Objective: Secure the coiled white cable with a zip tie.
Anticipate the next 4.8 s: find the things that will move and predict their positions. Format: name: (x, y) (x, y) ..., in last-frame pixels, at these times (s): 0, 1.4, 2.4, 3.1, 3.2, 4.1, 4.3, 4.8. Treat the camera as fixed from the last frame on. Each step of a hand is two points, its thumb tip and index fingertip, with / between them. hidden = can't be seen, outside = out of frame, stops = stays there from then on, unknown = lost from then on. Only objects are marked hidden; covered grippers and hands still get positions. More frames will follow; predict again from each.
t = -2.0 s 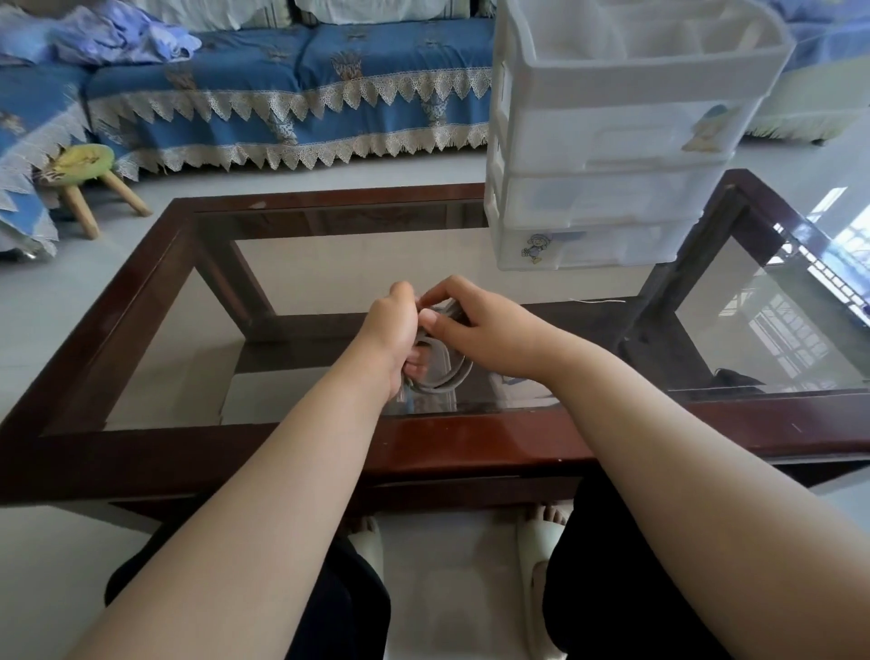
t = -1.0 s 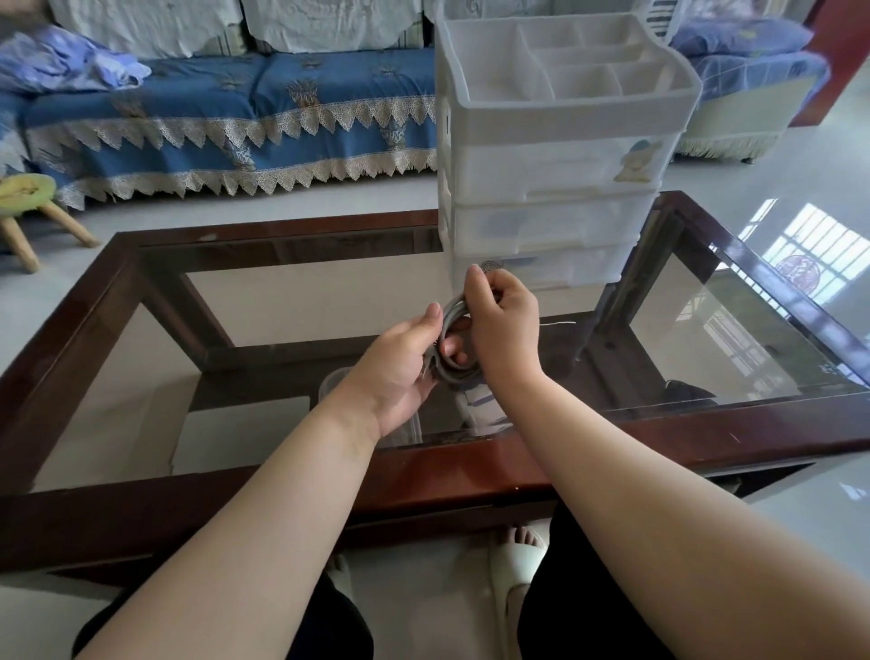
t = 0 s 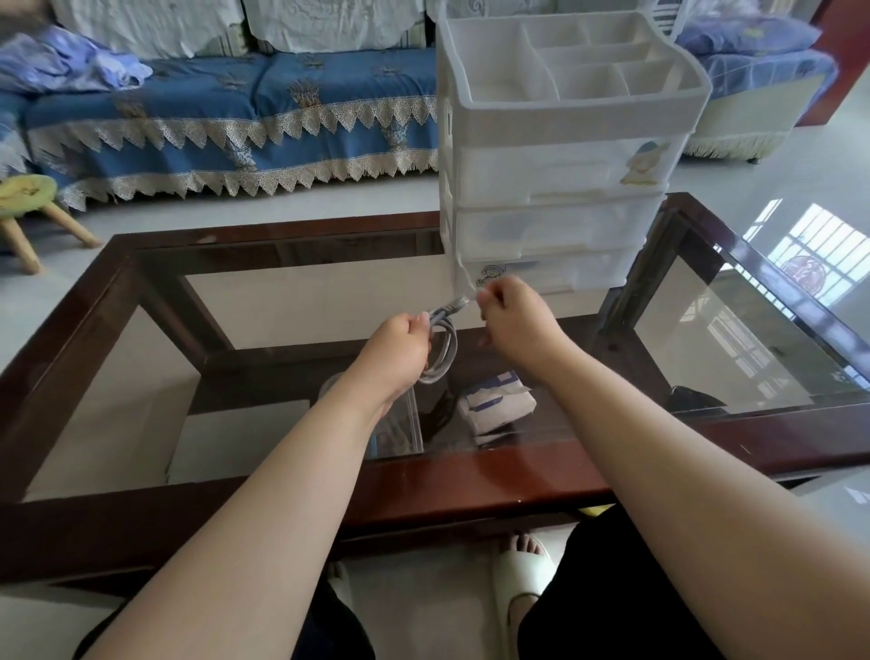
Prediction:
coiled white cable: (435, 346) (444, 371) (462, 351) (473, 382) (472, 379) (494, 311) (488, 296) (453, 279)
thin white zip tie: (468, 279) (434, 319) (450, 303) (461, 338) (449, 342) (459, 301) (451, 299) (444, 314)
left hand: (423, 306)/(435, 337) (438, 328)/(441, 338) (458, 307)/(455, 321) (465, 351)/(465, 353) (456, 348)/(458, 356) (450, 291)/(464, 294) (438, 287)/(443, 294) (435, 297)/(444, 299)
right hand: (481, 290)/(480, 302) (436, 336)/(458, 327) (455, 330)/(470, 323) (473, 354)/(481, 352) (469, 357)/(477, 349) (462, 302)/(443, 357) (449, 319)/(454, 357) (438, 323)/(438, 297)

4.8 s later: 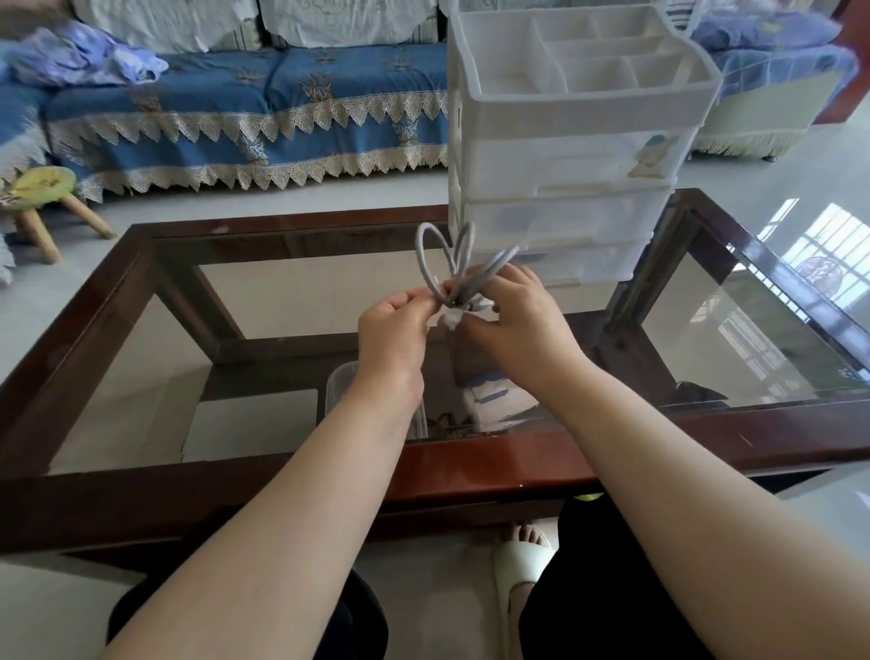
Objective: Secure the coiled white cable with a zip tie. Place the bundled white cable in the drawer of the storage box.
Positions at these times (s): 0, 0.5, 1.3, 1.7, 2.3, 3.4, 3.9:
coiled white cable: (459, 269) (481, 330) (465, 330) (480, 313) (461, 282) (447, 216) (515, 231)
thin white zip tie: (450, 305) hidden hidden hidden (489, 267) (453, 188) hidden
translucent plastic drawer: (564, 219) (564, 219) (564, 219) (564, 219) (564, 219) (565, 263) (619, 254)
left hand: (442, 287)/(450, 289) (477, 304)/(492, 299) (474, 308)/(465, 263) (476, 280)/(475, 278) (437, 245)/(445, 261) (410, 221)/(430, 210) (496, 219)/(493, 206)
right hand: (444, 312)/(445, 287) (472, 300)/(447, 310) (474, 306)/(468, 330) (497, 297)/(488, 300) (574, 189)/(559, 219) (547, 247)/(550, 193) (516, 246)/(503, 220)

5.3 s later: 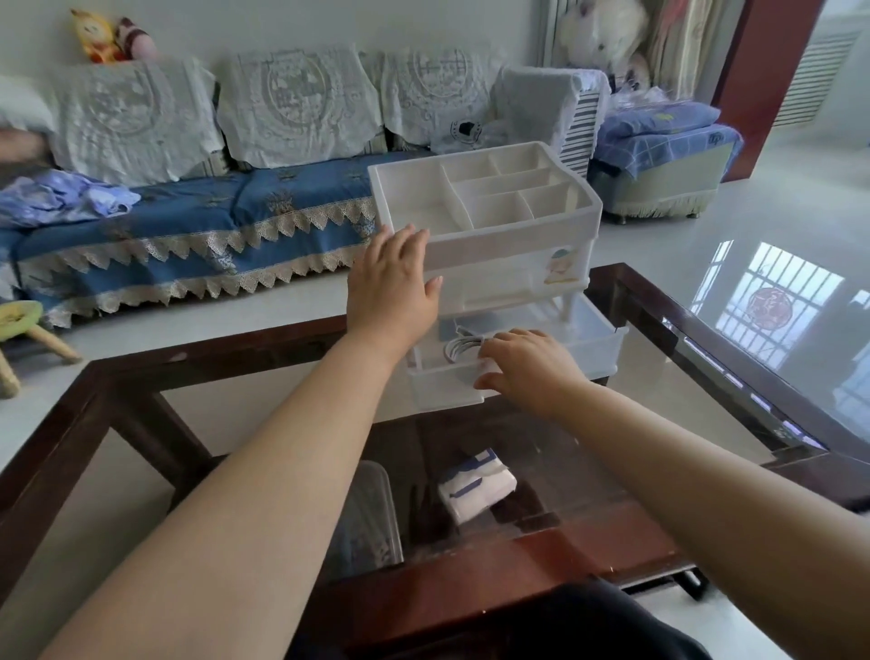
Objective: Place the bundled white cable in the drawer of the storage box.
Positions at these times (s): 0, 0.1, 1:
translucent plastic drawer: (523, 365) (523, 361) (502, 326)
right hand: (470, 377)/(473, 349) (471, 373)/(474, 344) (465, 327)/(499, 300)

